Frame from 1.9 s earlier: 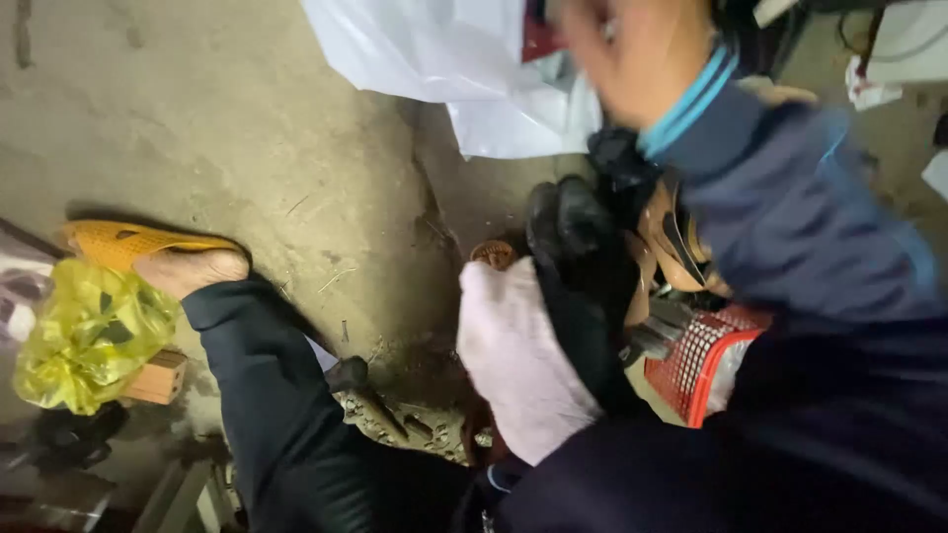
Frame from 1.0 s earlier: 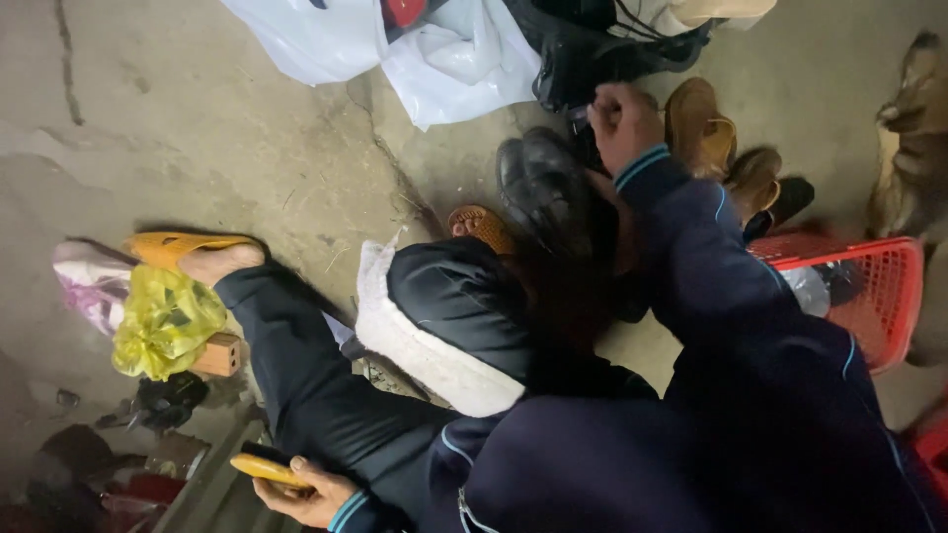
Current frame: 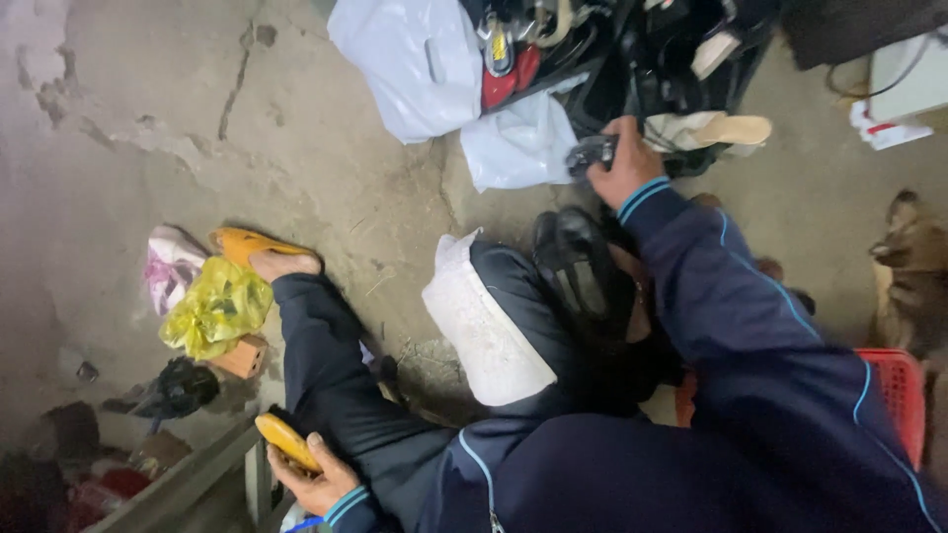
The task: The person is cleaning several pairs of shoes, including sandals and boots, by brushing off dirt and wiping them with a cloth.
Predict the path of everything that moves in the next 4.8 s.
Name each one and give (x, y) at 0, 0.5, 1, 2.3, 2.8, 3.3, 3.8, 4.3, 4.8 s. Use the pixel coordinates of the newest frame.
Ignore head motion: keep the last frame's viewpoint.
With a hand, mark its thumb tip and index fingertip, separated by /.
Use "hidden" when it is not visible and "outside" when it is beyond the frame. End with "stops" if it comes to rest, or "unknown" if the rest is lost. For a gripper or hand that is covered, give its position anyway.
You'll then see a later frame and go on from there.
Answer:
yellow wooden shoe brush: (289, 441) (357, 367) (482, 354) (439, 317) (525, 355) (537, 282) (348, 310) (685, 281) (392, 295)
black buckled thong sandal: (595, 154) (502, 279) (522, 328) (553, 289) (617, 223) (862, 166) (934, 160) outside (589, 310)
white cloth: (481, 326) (481, 326) (481, 326) (481, 326) (477, 306) (472, 308) (468, 360) (485, 307) (500, 362)
left hand: (311, 438)/(269, 450) (370, 391)/(336, 374) (482, 376)/(454, 345) (453, 338)/(428, 305) (555, 394)/(494, 334) (539, 324)/(505, 271) (415, 336)/(387, 320) (664, 348)/(638, 260) (428, 319)/(410, 313)
right hand: (598, 165)/(609, 134) (531, 326)/(550, 272) (536, 349)/(548, 317) (604, 290)/(596, 272) (687, 274)/(666, 282) (923, 313)/(880, 264) outside outside (685, 335)/(637, 339)

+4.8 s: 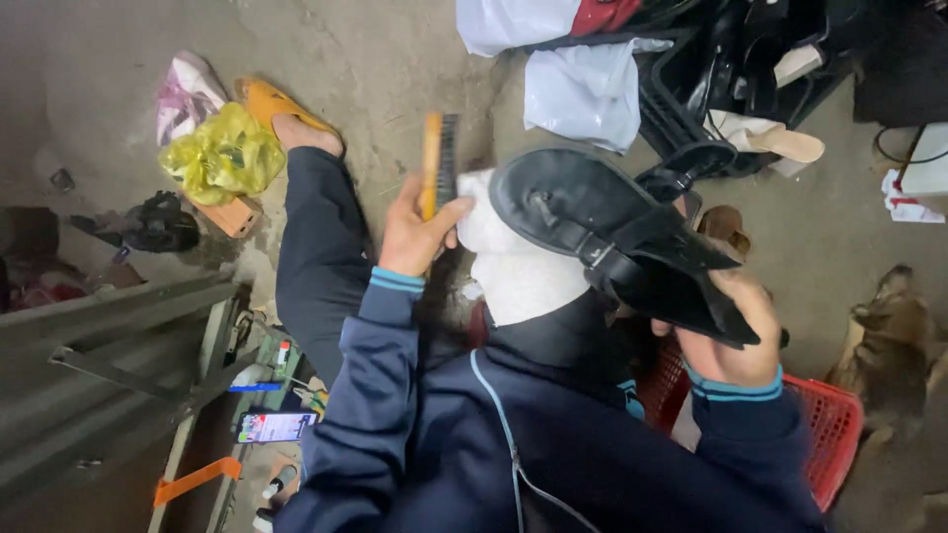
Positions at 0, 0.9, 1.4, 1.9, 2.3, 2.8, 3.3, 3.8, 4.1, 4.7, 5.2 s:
yellow wooden shoe brush: (438, 166) (467, 263) (460, 268) (501, 348) (474, 209) (501, 200) (522, 221) (486, 214) (496, 206) (491, 231) (506, 236)
black buckled thong sandal: (619, 244) (540, 240) (536, 233) (556, 247) (546, 263) (557, 266) (592, 251) (569, 244) stops
left hand: (466, 200)/(448, 193) (497, 286)/(470, 276) (488, 293)/(468, 274) (485, 371)/(494, 319) (465, 249)/(452, 210) (504, 235)/(496, 201) (508, 240)/(523, 195) (490, 244)/(473, 197) (502, 239)/(475, 195) (499, 264)/(475, 222) (509, 275)/(500, 232)
right hand: (724, 267)/(674, 262) (618, 273)/(611, 230) (548, 220)/(574, 171) (564, 225)/(568, 204) (551, 233)/(552, 202) (564, 233)/(563, 201) (592, 225)/(572, 189) (584, 234)/(587, 197) (578, 229)/(591, 191) (576, 234)/(588, 212) (585, 227)/(590, 207)

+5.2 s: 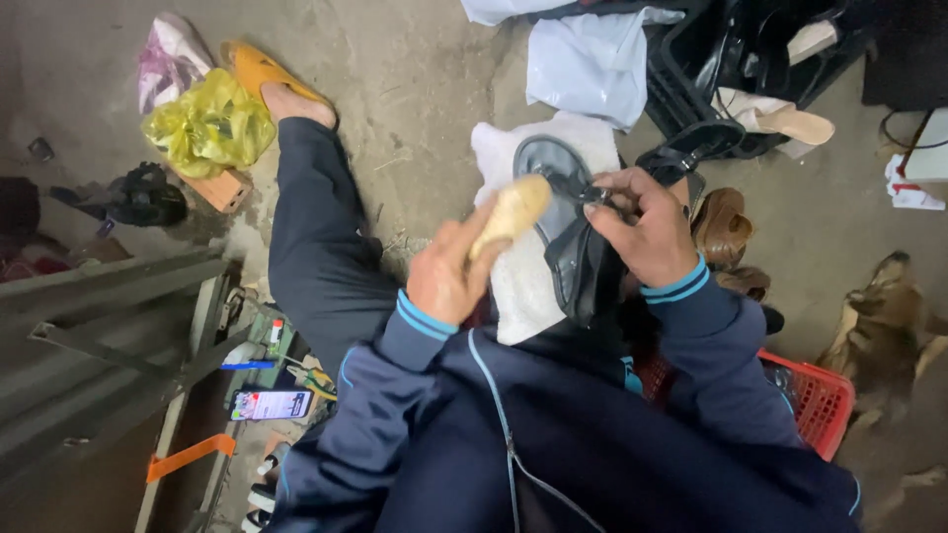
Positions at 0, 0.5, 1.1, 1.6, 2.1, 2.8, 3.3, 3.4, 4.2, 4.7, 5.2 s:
yellow wooden shoe brush: (511, 215) (485, 184) (529, 215) (524, 200) (503, 278) (512, 254) (460, 224) (420, 210) (484, 172) (489, 185) (461, 186)
black buckled thong sandal: (570, 230) (566, 219) (574, 220) (572, 219) (578, 168) (575, 183) (569, 179) (586, 146) (549, 186) (551, 215) (544, 224)
left hand: (513, 255)/(505, 210) (495, 224)/(481, 177) (523, 250)/(508, 208) (522, 241)/(509, 205) (497, 299)/(493, 256) (505, 283)/(500, 235) (463, 250)/(444, 219) (428, 230)/(401, 196) (496, 207)/(474, 165) (496, 213)/(472, 173) (476, 215)/(447, 173)
right hand: (592, 207)/(598, 186) (600, 193)/(602, 171) (602, 191)/(609, 160) (602, 196)/(610, 155) (619, 168)/(640, 129) (640, 146)/(629, 115) (598, 132)/(605, 118) (625, 123)/(636, 102) (590, 235)/(596, 206) (589, 307)/(592, 249) (526, 194)/(549, 136)

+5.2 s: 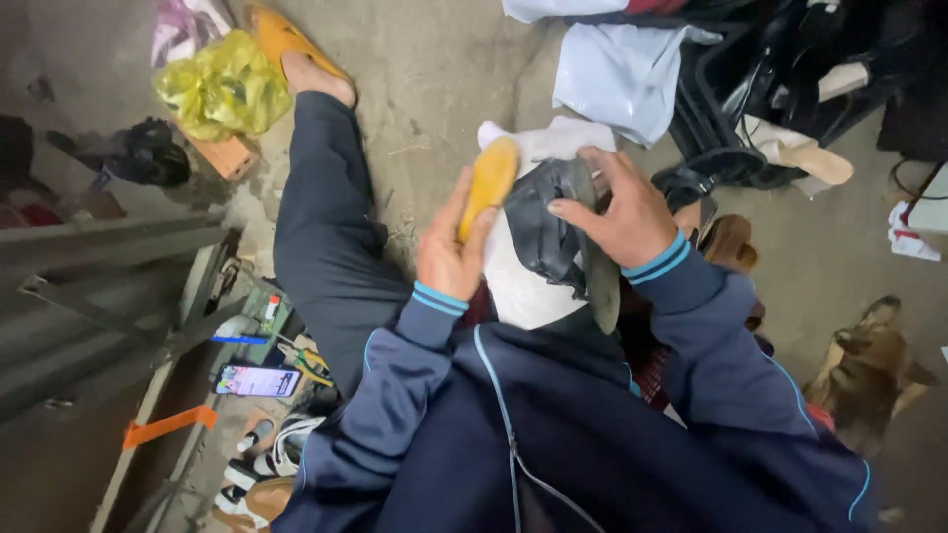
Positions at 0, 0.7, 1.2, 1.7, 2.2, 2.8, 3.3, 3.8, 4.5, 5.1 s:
yellow wooden shoe brush: (489, 185) (491, 173) (524, 230) (518, 244) (540, 231) (549, 234) (536, 303) (498, 185) (457, 126) (499, 207)
black buckled thong sandal: (567, 234) (571, 235) (575, 217) (574, 216) (581, 212) (564, 200) (564, 225) (568, 225) (599, 124) (572, 189)
left hand: (501, 216)/(477, 171) (505, 204)/(481, 159) (510, 251)/(488, 209) (516, 268)/(496, 223) (525, 257)/(524, 211) (532, 276)/(535, 229) (531, 317)/(541, 277) (501, 215)/(477, 171) (457, 185)/(424, 124) (510, 248)/(492, 201)
right hand: (555, 202)/(584, 145) (563, 213)/(584, 151) (578, 169)/(598, 141) (582, 167)/(602, 142) (583, 165)/(591, 140) (571, 171)/(584, 143) (566, 183)/(582, 147) (572, 181)/(585, 142) (623, 175)/(633, 121) (556, 262)/(569, 233)

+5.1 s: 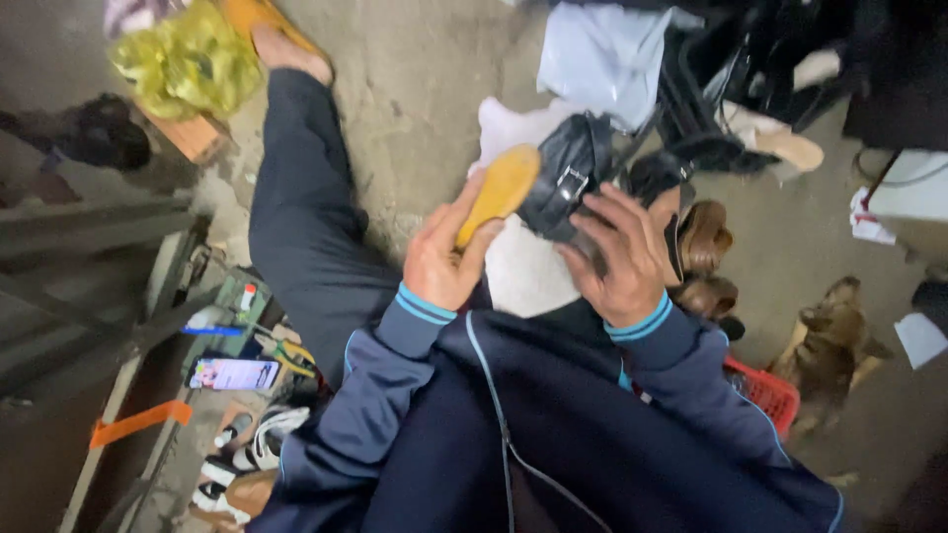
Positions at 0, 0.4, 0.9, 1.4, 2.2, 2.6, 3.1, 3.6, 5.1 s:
yellow wooden shoe brush: (499, 192) (514, 188) (553, 168) (549, 175) (551, 242) (547, 241) (556, 239) (534, 285) (535, 183)
black buckled thong sandal: (575, 175) (585, 177) (595, 181) (599, 184) (597, 189) (612, 181) (603, 177) (561, 159) (563, 247)
left hand: (509, 234)/(492, 186) (511, 219)/(496, 173) (540, 196)/(531, 146) (533, 197)/(520, 157) (536, 274)/(536, 223) (538, 274)/(529, 221) (548, 278)/(539, 223) (524, 313)/(522, 263) (521, 211)/(520, 170)
right hand: (558, 248)/(571, 219) (556, 250)/(565, 230) (552, 250)/(560, 234) (559, 252)/(572, 239) (638, 163)/(634, 162) (667, 183)/(634, 166) (640, 212)/(646, 191) (626, 197)/(618, 167) (574, 237)/(563, 206)

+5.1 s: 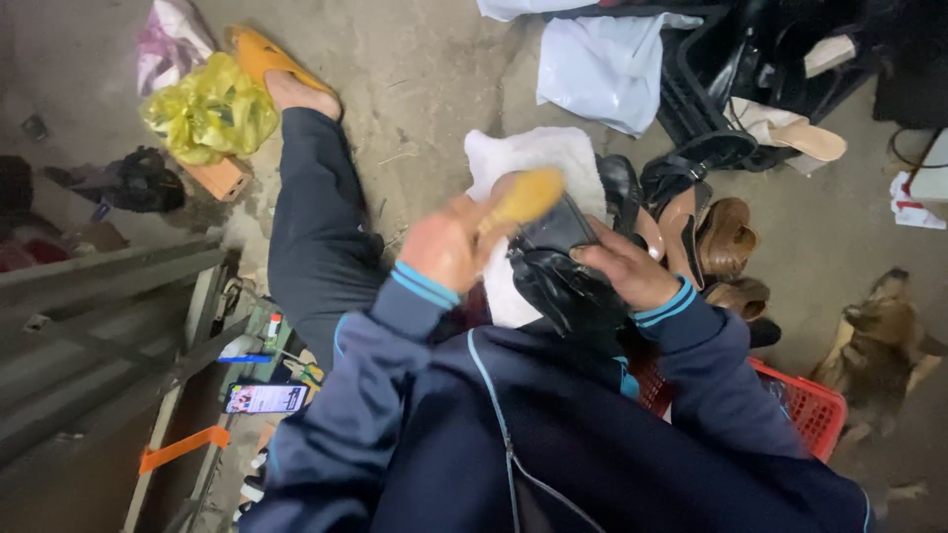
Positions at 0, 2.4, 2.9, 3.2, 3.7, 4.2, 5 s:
yellow wooden shoe brush: (521, 200) hidden hidden hidden (278, 260) (314, 259) (333, 223)
black buckled thong sandal: (696, 163) (696, 163) (696, 163) (696, 163) (696, 163) (685, 169) (667, 123)

